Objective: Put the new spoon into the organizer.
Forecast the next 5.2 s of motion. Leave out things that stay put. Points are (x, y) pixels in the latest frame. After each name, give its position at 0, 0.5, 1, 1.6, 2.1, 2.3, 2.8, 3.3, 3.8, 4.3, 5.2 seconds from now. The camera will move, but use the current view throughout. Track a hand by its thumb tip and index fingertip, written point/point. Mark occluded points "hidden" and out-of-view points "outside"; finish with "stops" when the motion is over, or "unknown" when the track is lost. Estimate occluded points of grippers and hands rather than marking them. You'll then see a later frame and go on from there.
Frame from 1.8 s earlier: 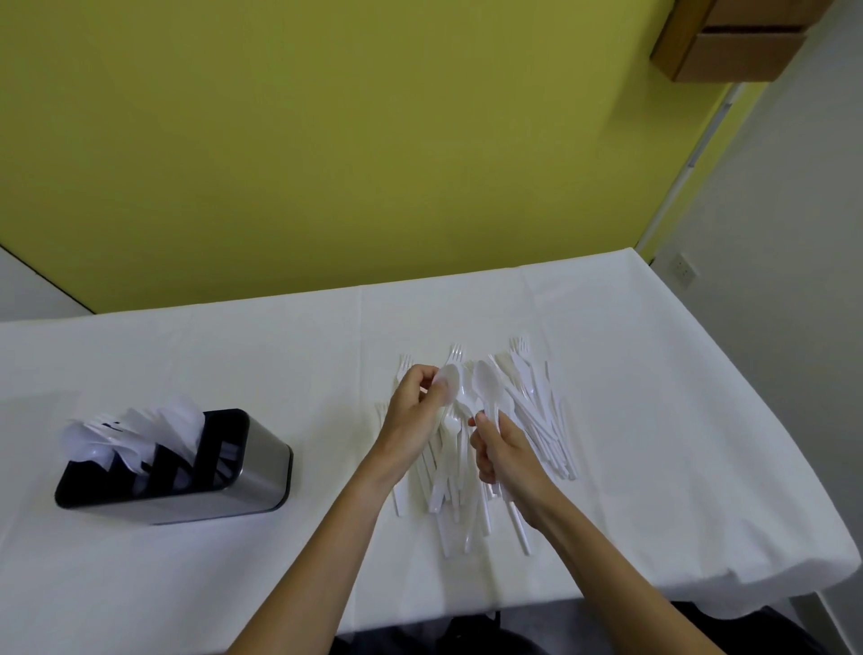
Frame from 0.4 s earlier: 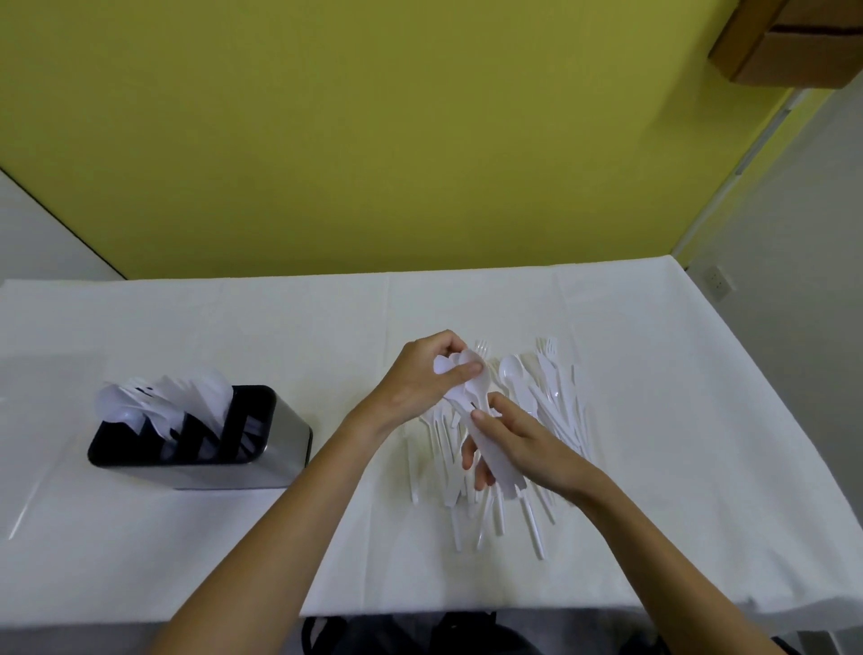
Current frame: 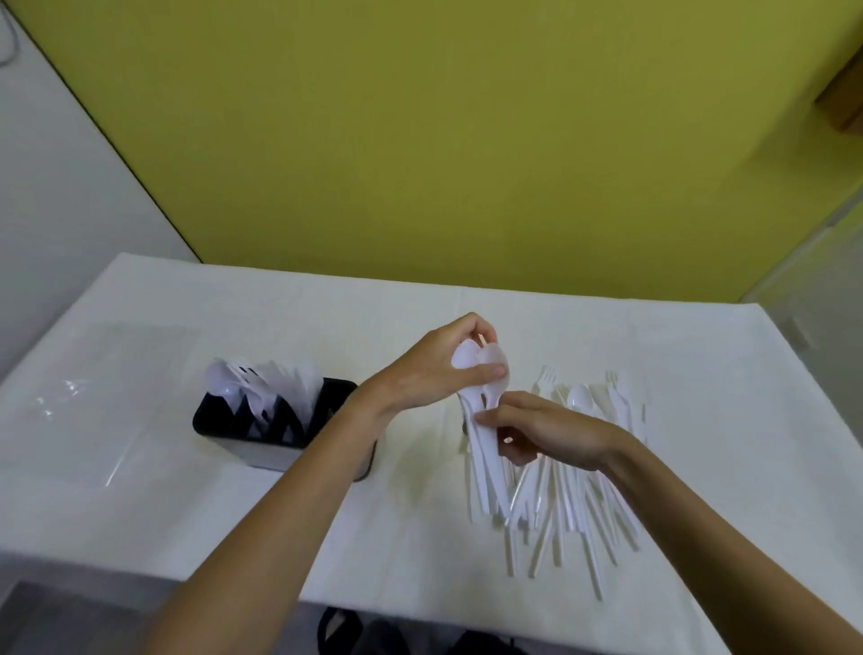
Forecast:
bunch of white plastic spoons: (485, 412) (351, 387) (259, 351) (219, 383) stops
left hand: (504, 365)/(496, 349) (354, 332)/(352, 321) (149, 344)/(197, 346) (170, 371)/(240, 370) (167, 373)/(236, 369) (162, 373)/(235, 369) (243, 247)/(298, 257) (487, 427)/(498, 431) (566, 408)/(562, 393) (572, 411)/(553, 401) (548, 424)/(541, 424)
right hand: (473, 415)/(501, 436) (321, 385)/(344, 409) (222, 352)/(234, 371) (179, 390)/(198, 392) (203, 381)/(201, 361) (212, 379)/(211, 378) (395, 374)/(382, 357) (624, 485)/(610, 475) (576, 460)/(585, 437) (616, 473)/(615, 479) (619, 478)/(621, 464)

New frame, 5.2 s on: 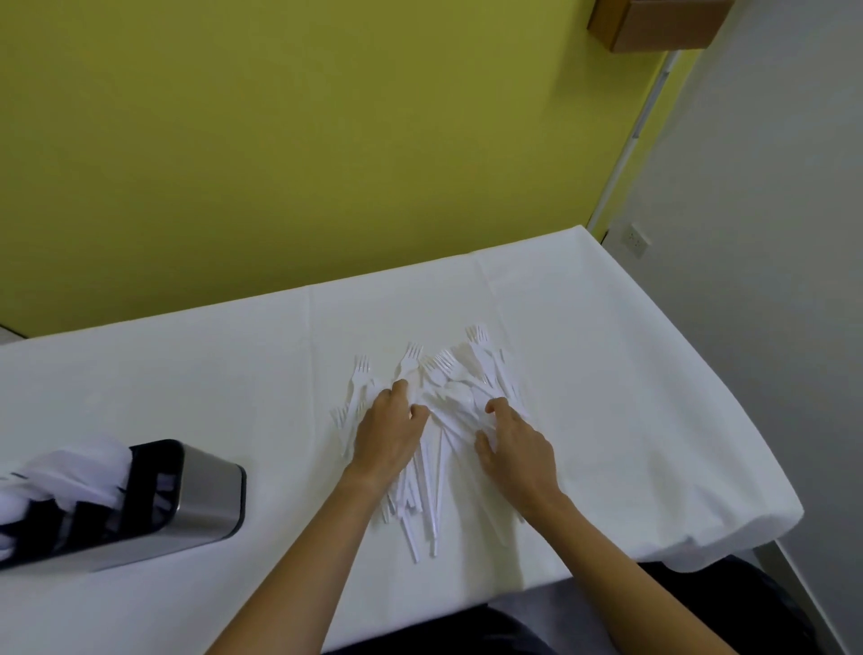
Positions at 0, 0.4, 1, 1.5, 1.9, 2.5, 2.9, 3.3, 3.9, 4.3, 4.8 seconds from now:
bunch of white plastic spoons: hidden hidden hidden hidden (457, 419) (552, 416) (584, 415) (560, 402) (502, 408) stops
left hand: (413, 401)/(409, 403) (340, 417)/(350, 410) (389, 418)/(370, 427) (369, 424)/(353, 445) (357, 413)/(363, 415) (458, 388)/(432, 392) (466, 391)/(436, 377) (429, 383)/(413, 391) (448, 364)/(420, 375) (467, 350)/(467, 346) (484, 360)/(478, 349)
right hand: (491, 428)/(491, 414) (502, 427)/(500, 419) (485, 395)/(485, 405) (491, 393)/(491, 398) (451, 428)/(464, 417) (551, 430)/(551, 453) (575, 432)/(572, 453) (546, 413)/(550, 432) (481, 407)/(461, 415) (490, 388)/(459, 399) (485, 399)/(481, 447)

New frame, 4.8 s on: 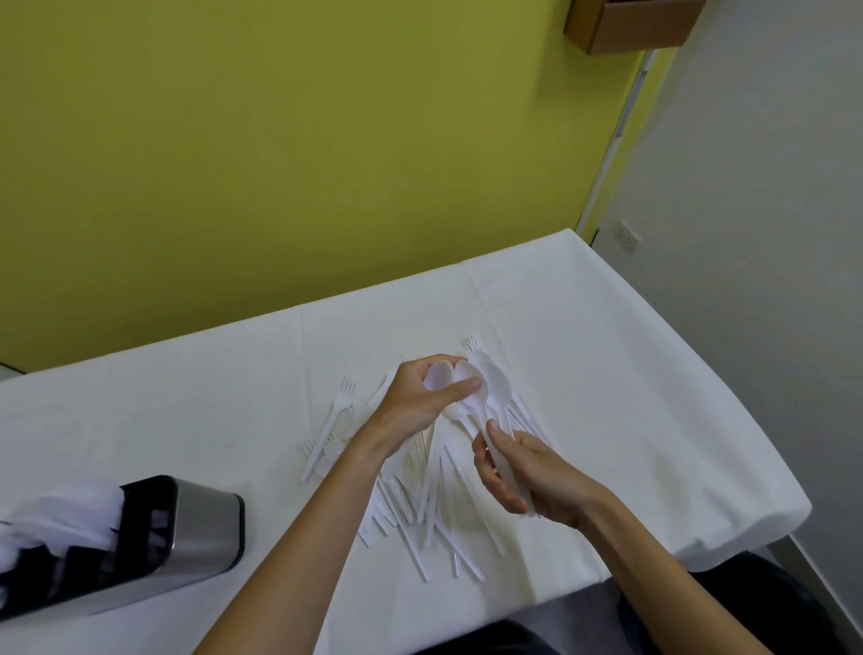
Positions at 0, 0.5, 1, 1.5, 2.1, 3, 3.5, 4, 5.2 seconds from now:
bunch of white plastic spoons: (495, 427) (497, 432) (499, 448) (506, 434) (495, 441) (524, 442) (574, 442) (551, 437) (360, 472)
left hand: (478, 374)/(472, 362) (472, 380)/(436, 397) (482, 400)/(469, 387) (455, 371)/(456, 384) (468, 380)/(466, 383) (481, 371)/(480, 375) (475, 410)/(443, 394) (425, 401)/(424, 408) (325, 431)/(327, 417)
right hand: (481, 415)/(480, 464) (472, 435)/(469, 439) (473, 440)/(457, 458) (493, 443)/(491, 463) (483, 439)/(456, 447) (509, 432)/(510, 456) (560, 438)/(563, 467) (535, 438)/(536, 461) (331, 473)/(332, 498)

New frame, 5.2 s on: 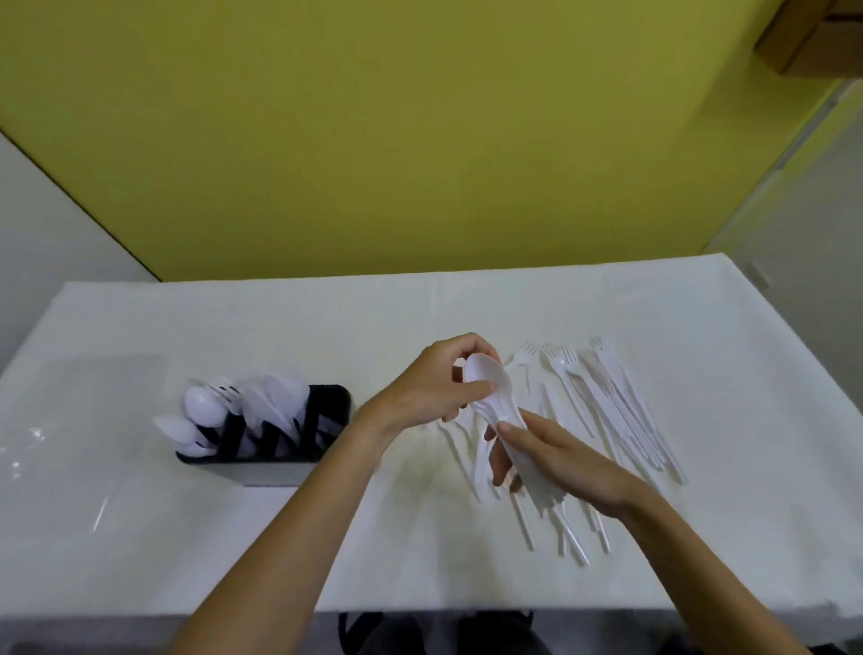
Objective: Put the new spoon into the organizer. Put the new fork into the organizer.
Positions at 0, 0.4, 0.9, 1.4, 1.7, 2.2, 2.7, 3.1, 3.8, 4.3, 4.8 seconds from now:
bunch of white plastic spoons: (511, 428) (305, 392) (192, 393) (192, 417) (165, 420) (174, 433) (176, 442) (187, 438) stops
bunch of white plastic forks: hidden hidden hidden hidden hidden hidden hidden hidden (485, 435) (507, 428) (610, 420)
left hand: (490, 383)/(495, 371) (300, 342)/(302, 305) (120, 388)/(175, 381) (151, 408)/(210, 393) (140, 410)/(215, 393) (132, 408)/(219, 394) (132, 415)/(213, 391) (70, 353)/(158, 326) (453, 365)/(441, 364) (427, 356)/(427, 360) (469, 420)/(434, 413)
right hand: (495, 420)/(485, 444) (289, 400)/(301, 423) (157, 400)/(181, 406) (170, 429)/(179, 432) (151, 440)/(173, 385) (171, 430)/(164, 382) (157, 458)/(174, 399) (185, 428)/(212, 360) (481, 421)/(497, 435) (498, 421)/(512, 437) (616, 419)/(601, 430)

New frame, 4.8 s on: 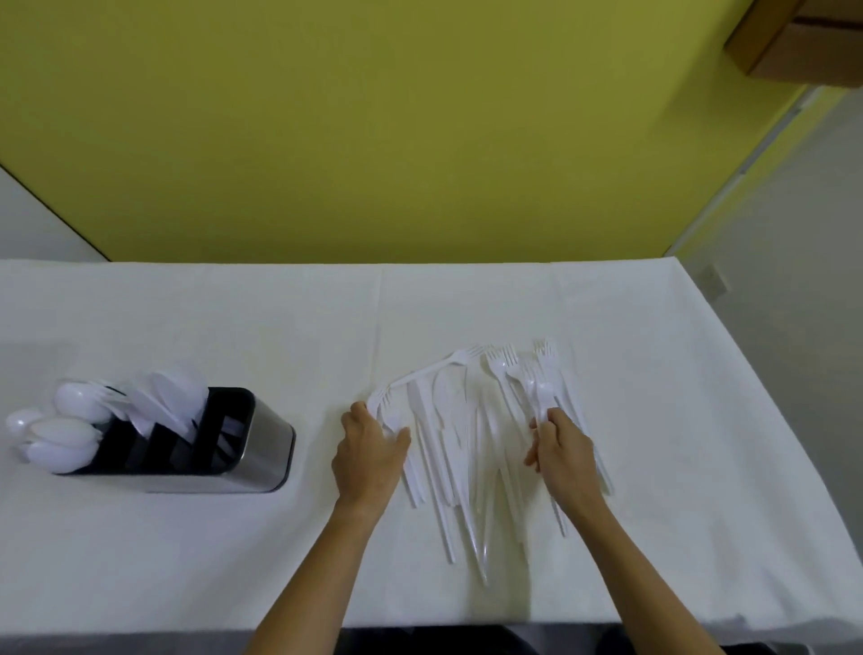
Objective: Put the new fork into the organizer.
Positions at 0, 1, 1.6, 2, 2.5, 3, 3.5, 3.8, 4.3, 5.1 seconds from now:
bunch of white plastic forks: (543, 429) (486, 447) (448, 462) (454, 463) (450, 456) (458, 460) (463, 445) (459, 442) (454, 435) (471, 437)
left hand: (402, 424)/(366, 416) (383, 396)/(385, 417) (445, 408)/(447, 420) (450, 408)/(456, 447) (445, 390)/(430, 393) (441, 391)/(440, 398) (443, 380)/(455, 390) (466, 380)/(455, 397) (467, 367)/(445, 392) (480, 379)/(473, 382)
right hand: (550, 428)/(535, 438) (476, 443)/(456, 461) (446, 455)/(419, 471) (458, 461)/(433, 487) (468, 457)/(463, 512) (469, 450)/(440, 462) (442, 464)/(454, 468) (448, 455)/(463, 484) (454, 443)/(453, 466) (461, 428)/(460, 461)

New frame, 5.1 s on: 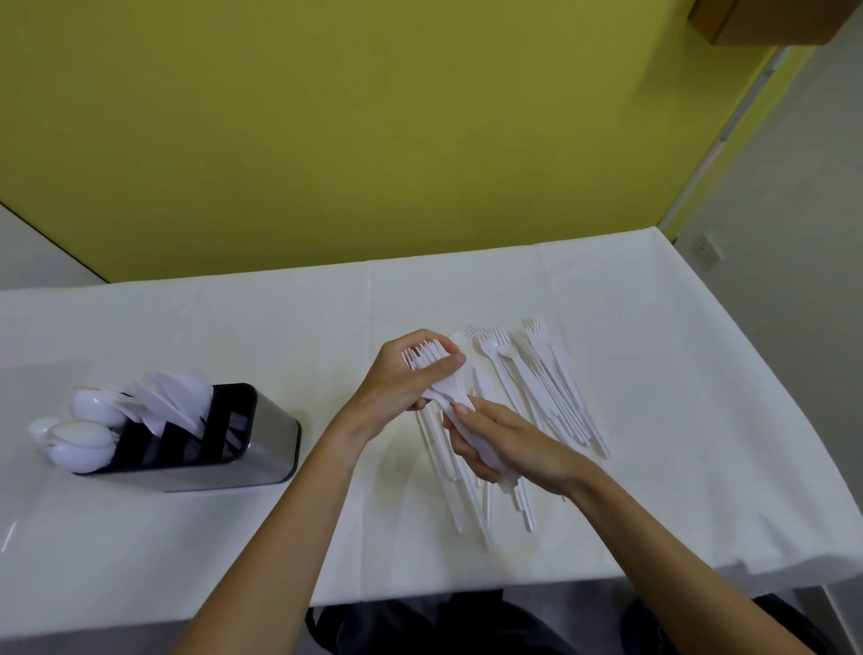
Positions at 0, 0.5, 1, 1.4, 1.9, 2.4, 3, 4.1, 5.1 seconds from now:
bunch of white plastic forks: (460, 408) (436, 426) (298, 398) (163, 372) (130, 420) (96, 440) (113, 436) (117, 427) hidden
white plastic fork: (437, 350) (437, 350) (437, 350) (437, 350) (437, 350) (437, 350) (437, 350) (437, 350) (469, 334)
left hand: (465, 354)/(459, 357) (449, 360)/(432, 367) (258, 308)/(259, 309) outside (48, 398)/(114, 392) (47, 400)/(131, 391) (46, 402)/(132, 392) (364, 311)/(379, 314) (491, 332)/(465, 330)
right hand: (449, 400)/(451, 431) (415, 430)/(403, 449) (281, 415)/(304, 437) (137, 385)/(156, 409) (112, 439)/(139, 453) (100, 449)/(110, 433) (135, 444)/(130, 425) (484, 412)/(469, 403) (601, 383)/(594, 377)

